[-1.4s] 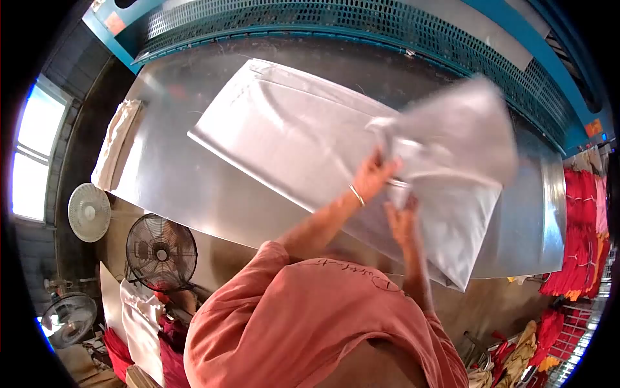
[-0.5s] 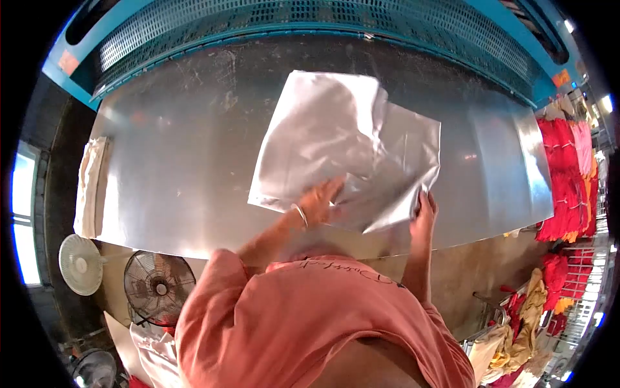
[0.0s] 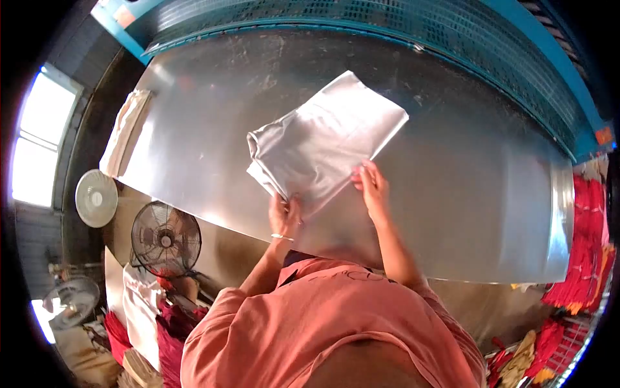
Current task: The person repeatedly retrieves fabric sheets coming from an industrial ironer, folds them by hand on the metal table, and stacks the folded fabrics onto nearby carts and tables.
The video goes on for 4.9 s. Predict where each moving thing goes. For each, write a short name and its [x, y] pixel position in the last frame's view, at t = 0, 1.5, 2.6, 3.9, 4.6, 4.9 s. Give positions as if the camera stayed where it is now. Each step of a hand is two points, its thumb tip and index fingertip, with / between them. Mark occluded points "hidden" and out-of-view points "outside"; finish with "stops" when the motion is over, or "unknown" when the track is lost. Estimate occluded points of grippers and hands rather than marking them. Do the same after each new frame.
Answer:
silver satin sheet: [325, 144] [165, 130] stops
blue-grey sheet: hidden hidden [389, 51] [381, 147] [330, 128] [371, 150]
left hand: [292, 195]/[285, 189] [170, 166]/[160, 155] [352, 50]/[353, 46] [431, 183]/[436, 169] [225, 84]/[225, 89] [324, 112]/[326, 110]
right hand: [362, 169]/[362, 161] [346, 147]/[347, 137] [415, 158]/[416, 152] [480, 188]/[488, 181] [434, 256]/[443, 255] [432, 247]/[435, 244]

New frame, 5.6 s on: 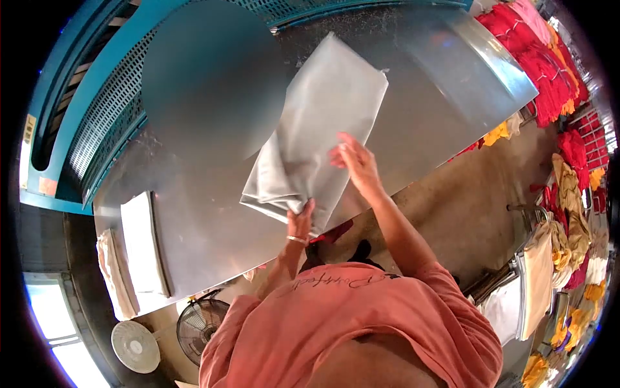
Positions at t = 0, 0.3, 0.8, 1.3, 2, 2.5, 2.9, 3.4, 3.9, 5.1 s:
blue-grey sheet: [318, 136] [291, 169] [351, 198] [463, 270] [507, 241] [527, 192] [525, 213] [515, 233] [558, 233] [530, 285]
folded peach satin sheets: [538, 281] [538, 281] [538, 281] [538, 281] [538, 281] [532, 279] [533, 280] [512, 333] [468, 368] [481, 365]
left hand: [311, 203]/[311, 200] [241, 226]/[235, 220] [280, 226]/[283, 212] [482, 275]/[487, 261] [552, 256]/[548, 249] [541, 197]/[535, 191] [542, 206]/[538, 199] [538, 229]/[533, 222] [581, 242]/[576, 235] [540, 267]/[541, 254]
right hand: [347, 144]/[340, 138] [338, 151]/[337, 153] [394, 230]/[391, 226] [505, 325]/[501, 320] [517, 325]/[514, 322] [535, 299]/[532, 299] [541, 285]/[535, 284] [515, 354]/[514, 353] [449, 378]/[446, 372] [444, 362]/[439, 361]

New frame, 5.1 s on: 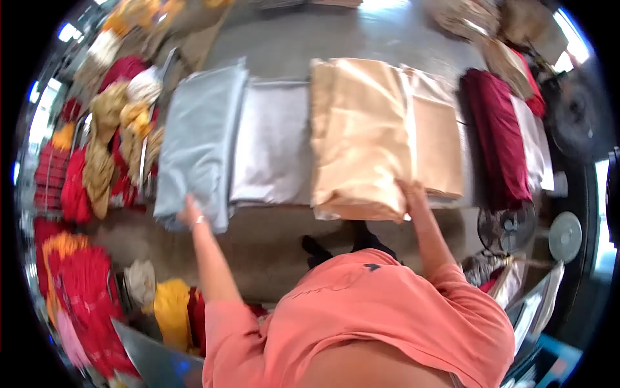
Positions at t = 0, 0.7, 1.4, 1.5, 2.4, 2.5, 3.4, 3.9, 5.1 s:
folded peach satin sheets: [360, 139] [345, 142] [364, 143] [364, 140] [320, 105] stops
left hand: [191, 195]/[181, 205] [344, 194]/[329, 192] [360, 193]/[357, 192] [360, 194]/[357, 193] [430, 357]/[423, 349] [431, 361]/[423, 355] [421, 364]/[415, 363] [447, 383]/[443, 383] [442, 386]/outside
right hand: [398, 181]/[398, 180] [402, 111]/[400, 119] [403, 117]/[403, 111] [404, 117]/[403, 111] [400, 334]/[397, 335] [384, 343]/[380, 345] outside outside outside

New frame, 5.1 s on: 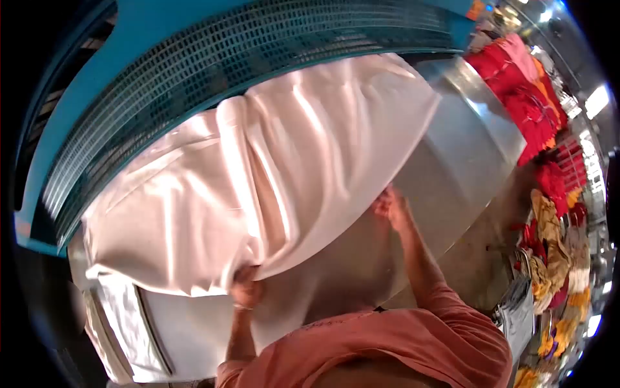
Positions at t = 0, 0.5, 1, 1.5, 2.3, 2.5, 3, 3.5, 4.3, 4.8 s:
pale pink satin sheet: [262, 175] [312, 222] [335, 233] [274, 230] [388, 209] [464, 268] [366, 212] outside hidden outside
left hand: [249, 276]/[249, 265] [267, 311]/[268, 301] [360, 196]/[339, 180] [176, 273]/[169, 275] [320, 286]/[306, 267] [329, 316]/[322, 292] [319, 253]/[307, 254] outside unknown
right hand: [390, 185]/[380, 190] [495, 188]/[498, 184] [375, 207]/[366, 188] [399, 244]/[398, 233] [446, 236]/[440, 239] [514, 218]/[500, 208] [434, 167]/[427, 160] [353, 301]/[338, 286] outside outside

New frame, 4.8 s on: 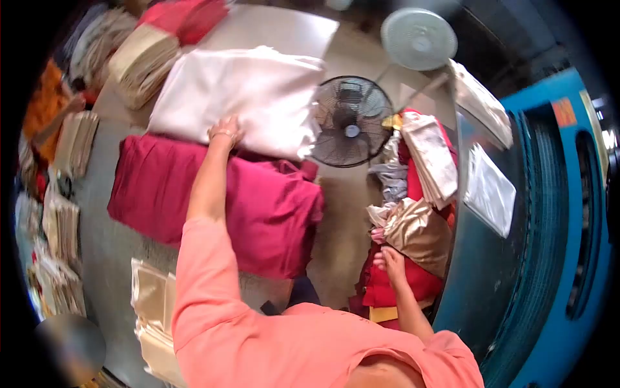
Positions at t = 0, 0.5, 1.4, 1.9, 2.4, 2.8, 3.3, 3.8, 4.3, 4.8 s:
pale pink satin sheet: [240, 100] [314, 137] stops
pale pink satin sheet: hidden hidden hidden hidden [494, 321] [468, 330] [457, 350] [468, 358] [464, 337] [451, 377]
left hand: [243, 133]/[235, 119] [441, 303]/[448, 298] [451, 340]/[456, 339] [495, 313]/[495, 312] [492, 318]/[494, 318] [476, 309]/[479, 311] [448, 335]/[452, 340] [482, 351]/[481, 349] [497, 284]/[500, 275] [451, 387]/[459, 387]
right hand: [385, 251]/[381, 249] [408, 318]/[408, 311] [440, 383]/[437, 380] [441, 384]/[438, 380] [442, 384]/[439, 382] outside outside [467, 378]/[473, 375] outside outside

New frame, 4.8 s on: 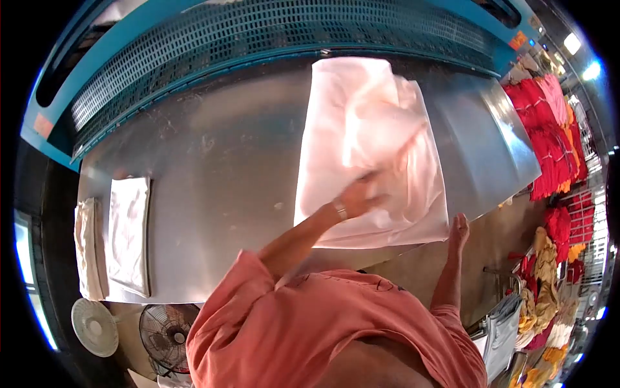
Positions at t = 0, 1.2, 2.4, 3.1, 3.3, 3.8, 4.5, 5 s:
silver satin sheet: [129, 236] [129, 236] [129, 236] [129, 236] [129, 236] [129, 236] [133, 228] [257, 238]
pale pink satin sheet: [370, 155] [359, 170] outside outside outside outside outside hidden
left hand: [380, 196]/[380, 168] [320, 226]/[309, 219] outside [199, 378]/[191, 374] [227, 332]/[218, 325] [262, 280]/[254, 271] [141, 261]/[138, 267] [235, 285]/[233, 272]
right hand: [453, 216]/[454, 213] [418, 174]/[406, 175] outside [245, 346]/[245, 344] [272, 319]/[268, 316] [403, 228]/[397, 225] [324, 236]/[324, 234] [287, 243]/[292, 239]

